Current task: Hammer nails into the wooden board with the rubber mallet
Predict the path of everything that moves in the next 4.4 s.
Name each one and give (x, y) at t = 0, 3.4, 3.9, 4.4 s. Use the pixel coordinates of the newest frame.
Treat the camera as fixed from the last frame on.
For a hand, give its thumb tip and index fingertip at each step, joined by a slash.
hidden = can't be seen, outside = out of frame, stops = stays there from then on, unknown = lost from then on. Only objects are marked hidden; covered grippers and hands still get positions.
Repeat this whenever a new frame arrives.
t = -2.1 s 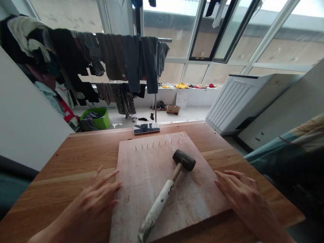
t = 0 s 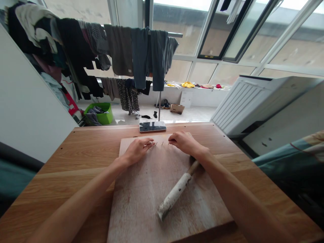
rubber mallet with black head and white handle: (186, 178) (186, 178) (211, 189) (217, 187)
left hand: (153, 144)/(155, 142) (123, 208)/(130, 195) (158, 166)/(158, 150) (174, 165)/(178, 158)

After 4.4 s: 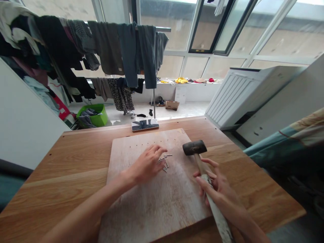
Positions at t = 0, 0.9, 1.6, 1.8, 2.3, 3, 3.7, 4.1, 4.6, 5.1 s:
rubber mallet with black head and white handle: (206, 180) (201, 162) (195, 159) stops
left hand: (166, 162)/(169, 155) (159, 165)/(161, 168) (173, 136)/(175, 135) (174, 137)/(175, 137) stops
right hand: (196, 174)/(199, 159) (187, 148)/(185, 142) (186, 146)/(184, 143) (187, 146)/(186, 143) (188, 144)/(184, 137) (186, 146)/(183, 137) (185, 147)/(182, 138) (184, 147)/(184, 148) (184, 147)/(183, 147) (185, 146)/(183, 145)

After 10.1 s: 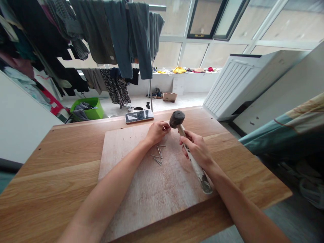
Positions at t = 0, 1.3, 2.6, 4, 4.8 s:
steel nail: (162, 146) (162, 146) (166, 137) (162, 128) (162, 130)
left hand: (169, 129)/(171, 130) (170, 130)/(171, 131) (167, 138)/(166, 137) (163, 130)/(164, 125) (163, 129)/(160, 126)

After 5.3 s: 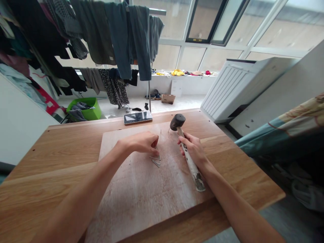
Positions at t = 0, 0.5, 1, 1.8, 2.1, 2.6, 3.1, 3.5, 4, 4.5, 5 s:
rubber mallet with black head and white handle: (186, 151) (186, 152) (187, 151) (184, 151) (179, 152) (174, 154) (177, 156) (176, 154) (173, 155) (165, 156) (162, 160)
steel nail: (156, 150) (157, 150) (156, 133) (154, 134) (154, 133) (153, 132) (151, 134) stops
steel nail: (159, 156) (159, 156) (159, 156) (159, 156) (159, 156) (159, 156) (159, 158) (155, 151) (147, 132) (146, 134) (146, 136)
left hand: (157, 155)/(153, 149) (157, 156)/(154, 151) (157, 136)/(157, 132) (154, 134)/(155, 134) (154, 134)/(155, 135) (155, 135)/(154, 133) (157, 161)/(158, 161) (153, 153)/(156, 152) (147, 133)/(148, 131) (146, 135)/(149, 132) (145, 136)/(149, 129)
right hand: (178, 136)/(179, 141) (178, 137)/(179, 142) (178, 136)/(179, 139) (176, 137)/(174, 137) (169, 137)/(169, 142) (166, 140)/(165, 141) (169, 140)/(168, 141) (168, 140)/(166, 139) (166, 140)/(164, 137) (157, 141)/(156, 139) (151, 146)/(152, 149)

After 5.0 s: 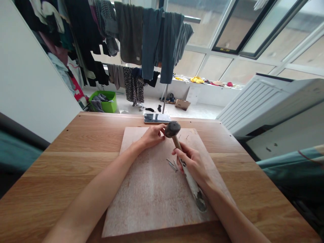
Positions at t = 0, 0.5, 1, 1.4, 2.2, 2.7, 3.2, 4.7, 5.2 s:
rubber mallet with black head and white handle: (184, 165) (190, 160) (194, 160) (194, 160) (193, 161) (191, 160) (176, 162) (186, 159) (184, 160)
steel nail: (175, 163) (177, 166) (178, 168) (170, 154) (161, 135) (160, 135) (159, 136) hidden (159, 136)
steel nail: (171, 163) (171, 163) (171, 163) (171, 163) (171, 163) (171, 163) (171, 163) (162, 142) (152, 136)
left hand: (163, 137)/(169, 132) (173, 157)/(174, 152) (176, 173)/(176, 169) (168, 155)/(170, 154) (161, 135)/(161, 133) (159, 137)/(160, 136) (159, 137)/(160, 137) (156, 147)/(158, 145) (148, 139)/(149, 138)
right hand: (175, 148)/(174, 152) (185, 144)/(183, 148) (188, 143)/(186, 148) (189, 143)/(186, 145) (187, 144)/(184, 145) (183, 141)/(180, 145) (168, 147)/(167, 151) (183, 142)/(179, 145) (181, 143)/(177, 148)

